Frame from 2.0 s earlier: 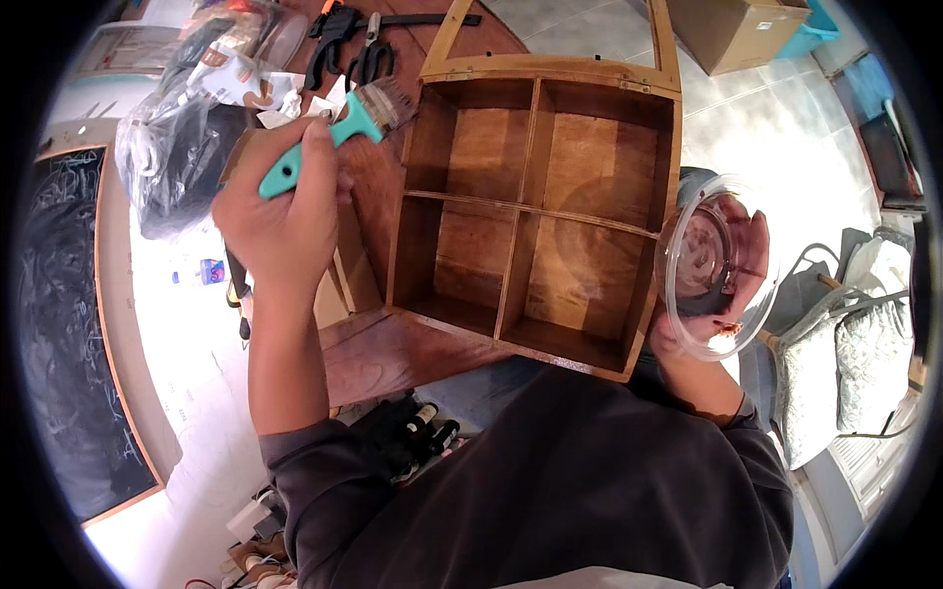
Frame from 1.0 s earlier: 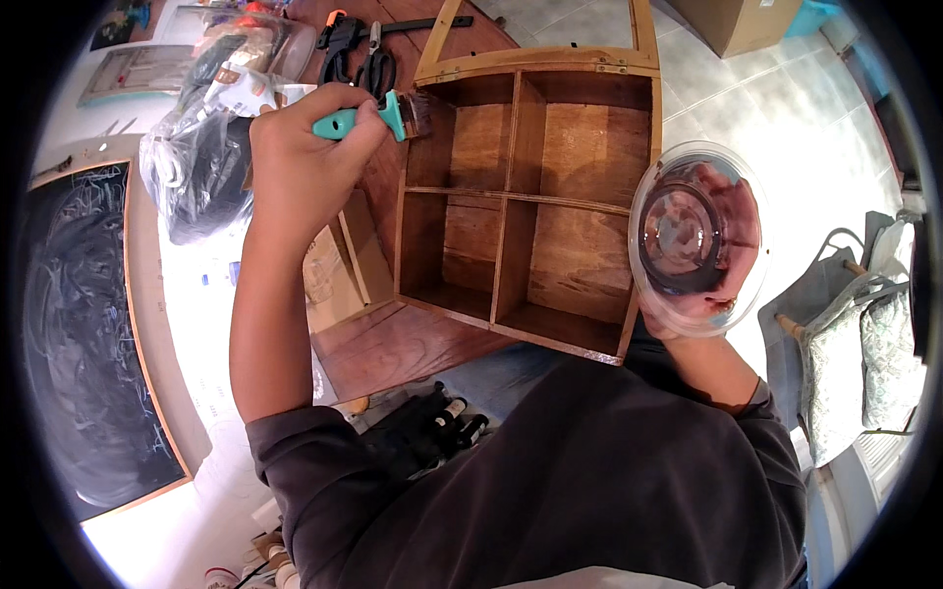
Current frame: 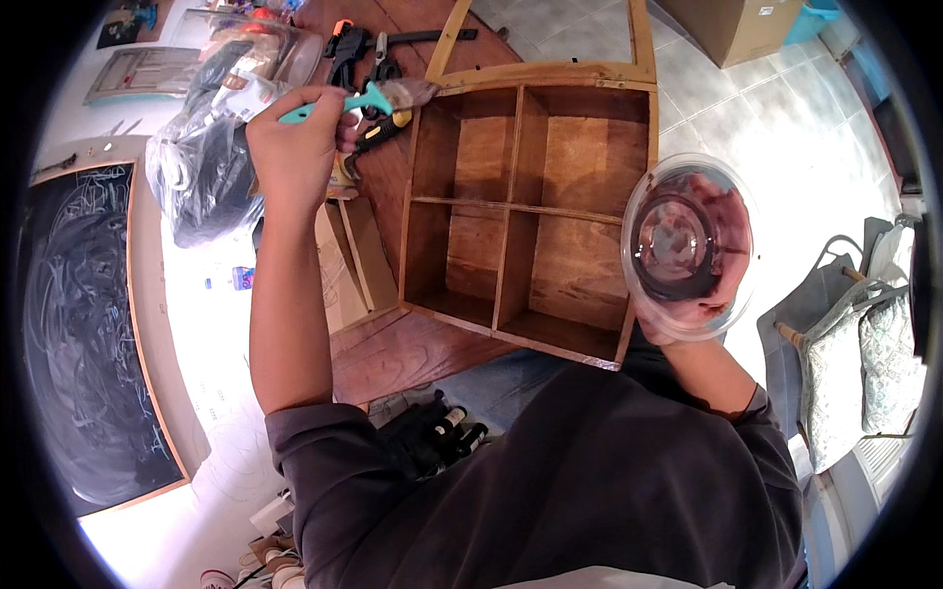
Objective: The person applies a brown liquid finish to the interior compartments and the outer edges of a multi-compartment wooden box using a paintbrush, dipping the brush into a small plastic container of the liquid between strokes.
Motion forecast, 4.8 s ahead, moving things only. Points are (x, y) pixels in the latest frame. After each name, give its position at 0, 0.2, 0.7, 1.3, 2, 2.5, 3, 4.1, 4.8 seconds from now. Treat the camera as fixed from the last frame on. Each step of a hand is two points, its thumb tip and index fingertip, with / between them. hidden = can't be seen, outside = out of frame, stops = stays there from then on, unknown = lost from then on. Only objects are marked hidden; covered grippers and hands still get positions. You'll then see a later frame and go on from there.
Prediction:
teal-handled paintbrush: (358, 102) (346, 90) (359, 102) (382, 92) (391, 86) (363, 139) (358, 148) (352, 269) (337, 194)
left hand: (331, 93)/(341, 92) (326, 87)/(336, 84) (336, 97)/(342, 93) (354, 85)/(360, 82) (366, 75)/(372, 73) (345, 139)/(342, 132) (337, 145)/(339, 144) (330, 261)/(329, 254) (327, 211)/(327, 203)
right hand: (607, 273)/(711, 194) (605, 275)/(709, 193) (604, 277)/(694, 188) (600, 280)/(704, 192) (601, 287)/(704, 190) (603, 285)/(708, 191) (605, 281)/(710, 189) (610, 272)/(723, 191) (625, 282)/(725, 181)

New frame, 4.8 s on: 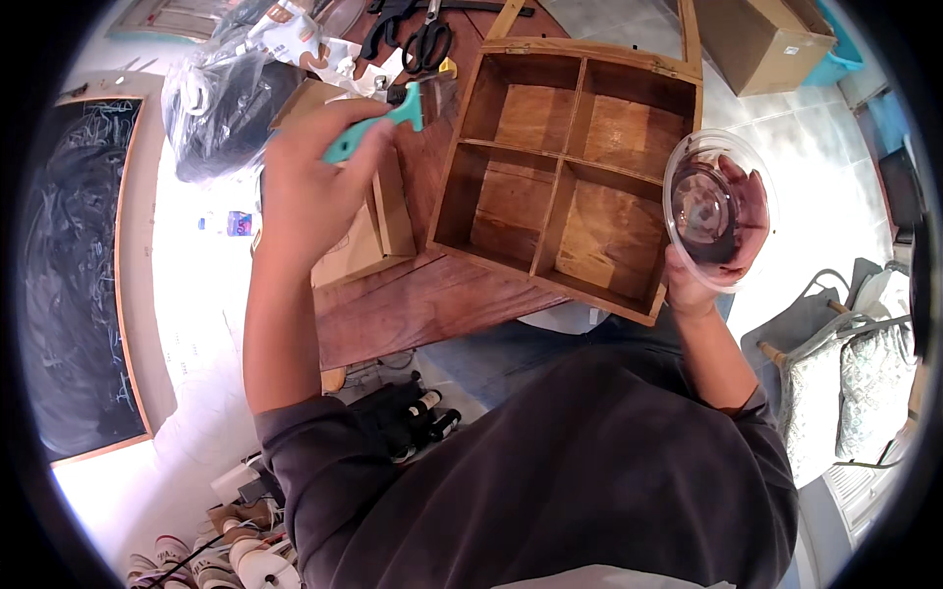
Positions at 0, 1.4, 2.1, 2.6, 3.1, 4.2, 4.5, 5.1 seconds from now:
teal-handled paintbrush: (392, 116) (456, 163) (413, 168) (468, 181) (523, 197) (522, 206) (494, 210) (450, 232)
clear plastic cup of brown finish: (715, 209) (818, 249) (812, 245) (807, 242) (806, 242) (796, 240) (790, 240) (721, 180)
left hand: (379, 131)/(379, 124) (443, 179)/(433, 169) (412, 182)/(403, 174) (452, 193)/(444, 183) (485, 199)/(477, 187) (471, 240)/(502, 211) (452, 263)/(481, 228) (413, 297)/(426, 269)
right hand: (661, 244)/(750, 173) (792, 266)/(849, 227) unknown

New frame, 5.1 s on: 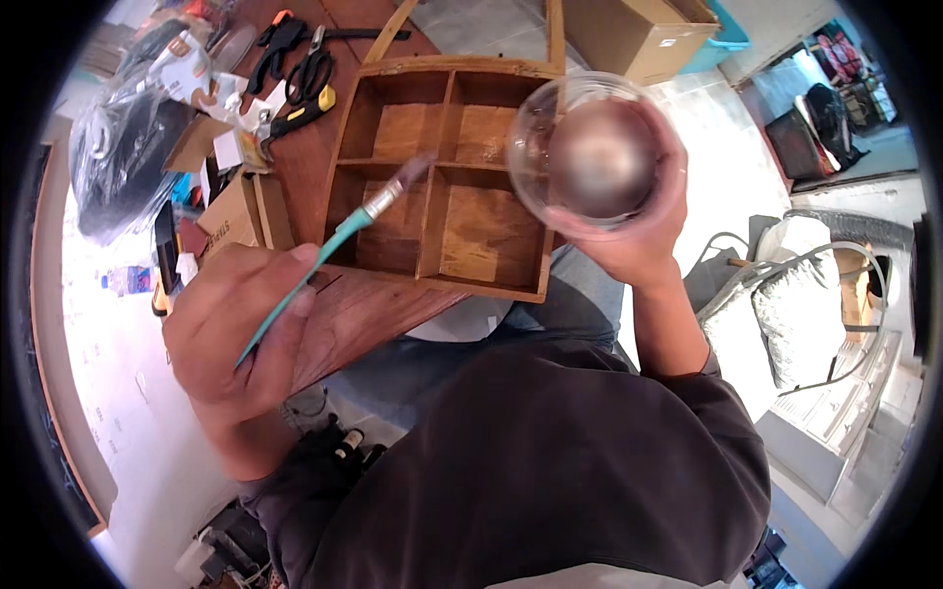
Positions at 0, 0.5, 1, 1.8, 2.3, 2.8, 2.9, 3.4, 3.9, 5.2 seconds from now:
teal-handled paintbrush: (342, 233) (438, 168) (409, 166) (367, 125) (356, 139) (360, 136) (390, 139) (487, 164) (514, 126) (532, 83)
clear plastic cup of brown finish: (592, 155) (540, 160) (522, 148) (571, 118) (613, 137) (651, 143) (662, 147) (707, 162) hidden (718, 186)
left hand: (314, 303)/(323, 268) (407, 188)/(424, 166) (386, 174)/(393, 153) (339, 106)/(336, 103) (343, 124)/(339, 124) (340, 129)/(335, 123) (371, 133)/(364, 124) (459, 167)/(459, 143) (502, 128)/(497, 109) (519, 84)/(525, 67)
right hand: (546, 208)/(642, 104) (514, 219)/(574, 93) (496, 201)/(547, 82) (533, 173)/(615, 76) (565, 176)/(654, 99) (604, 173)/(690, 109) (617, 173)/(701, 114) (665, 177)/(739, 142) unknown

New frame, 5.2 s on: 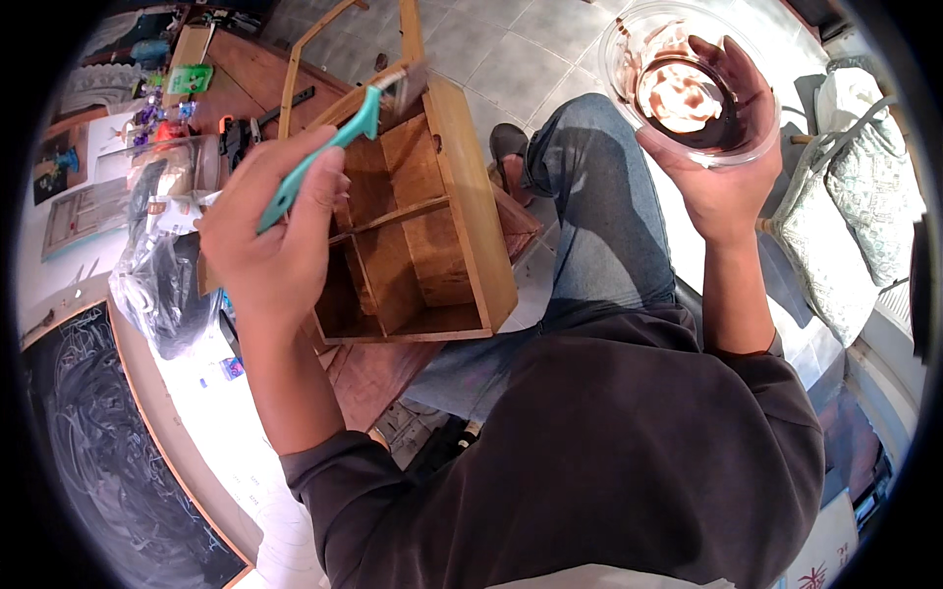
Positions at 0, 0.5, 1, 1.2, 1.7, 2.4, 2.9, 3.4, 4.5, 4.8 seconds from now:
teal-handled paintbrush: (346, 135) (374, 195) (382, 221) (368, 232) (405, 296) (409, 300) (423, 345) (423, 396) (382, 271) (318, 270)
clear plastic cup of brown finish: (688, 85) (692, 88) (682, 87) (664, 89) (675, 110) (670, 120) (680, 131) (689, 132) (682, 120) (685, 110)
left hand: (332, 151)/(328, 128) (337, 206)/(342, 183) (351, 235)/(348, 217) (347, 272)/(342, 252) (380, 328)/(376, 313) (385, 337)/(385, 329) (405, 378)/(403, 373) (404, 420)/(409, 411) (355, 297)/(356, 288) (305, 283)/(308, 270)
right hand: (640, 125)/(720, 40) (645, 125)/(726, 45) (636, 129)/(715, 42) (620, 135)/(700, 39) (620, 160)/(711, 57) (620, 171)/(710, 64) (627, 179)/(718, 69) (627, 182)/(727, 74) (619, 173)/(715, 64) (629, 157)/(716, 63)

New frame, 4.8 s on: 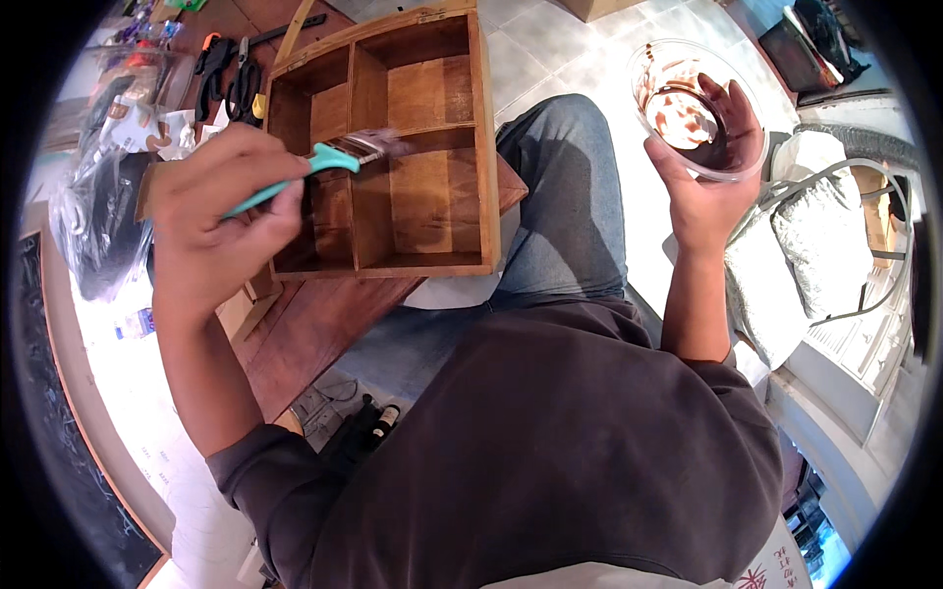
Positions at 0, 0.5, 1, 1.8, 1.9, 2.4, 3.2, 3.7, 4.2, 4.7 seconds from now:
teal-handled paintbrush: (315, 163) (345, 126) (386, 114) (365, 123) (342, 132) (441, 123) outside (447, 5) (433, 39) outside
clear plastic cup of brown finish: (695, 112) (691, 104) (689, 104) (685, 103) (687, 104) (699, 115) (699, 126) (700, 127) stops
left hand: (291, 179)/(306, 158) (311, 136)/(323, 113) (336, 124)/(354, 101) (317, 123)/(329, 103) (308, 132)/(319, 112) (403, 114)/(423, 100) outside (447, 3)/outside (436, 0)/outside outside

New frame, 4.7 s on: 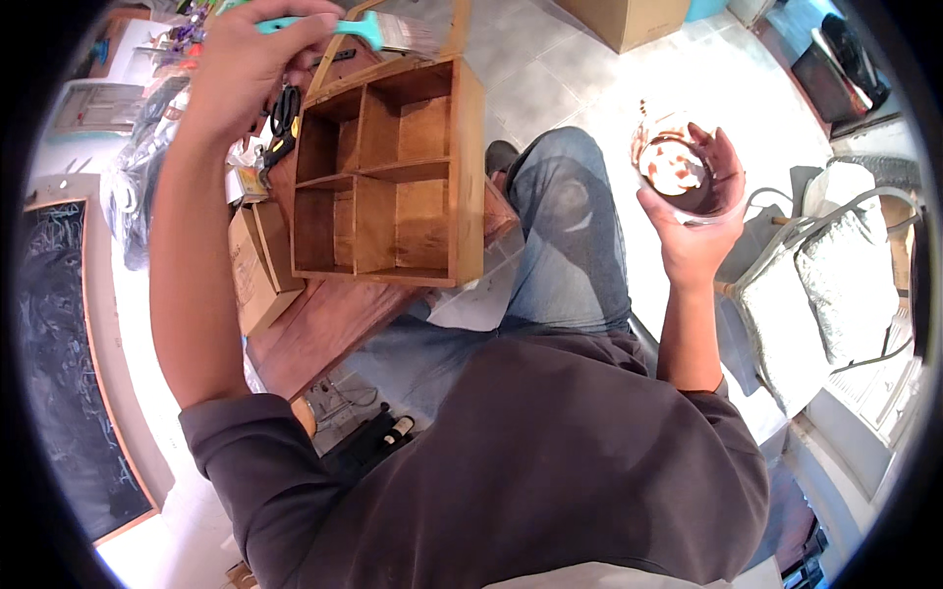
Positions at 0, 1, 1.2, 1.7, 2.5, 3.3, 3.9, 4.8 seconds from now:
teal-handled paintbrush: (351, 28) (360, 48) (383, 44) (336, 46) (345, 122) (307, 122) (320, 118) (264, 128)
clear plastic cup of brown finish: (684, 165) (582, 56) (567, 64) (524, 62) (551, 127) (597, 173) stops
four-compartment wooden box with hinged lid: (376, 174) (376, 174) (376, 174) (367, 173) (352, 216) stops
left hand: (328, 19)/(333, 17) (351, 35)/(357, 27) (358, 45)/(361, 37) (335, 55)/(337, 50) (320, 122)/(323, 108) (296, 132)/(298, 113) (301, 126)/(307, 116) (253, 130)/(257, 126)
right hand: (642, 186)/(717, 130) (537, 76)/(611, 43) (523, 81)/(597, 52) (487, 71)/(543, 54) (507, 153)/(588, 103) (546, 203)/(638, 142) (549, 190)/(641, 125) (544, 206)/(638, 126)

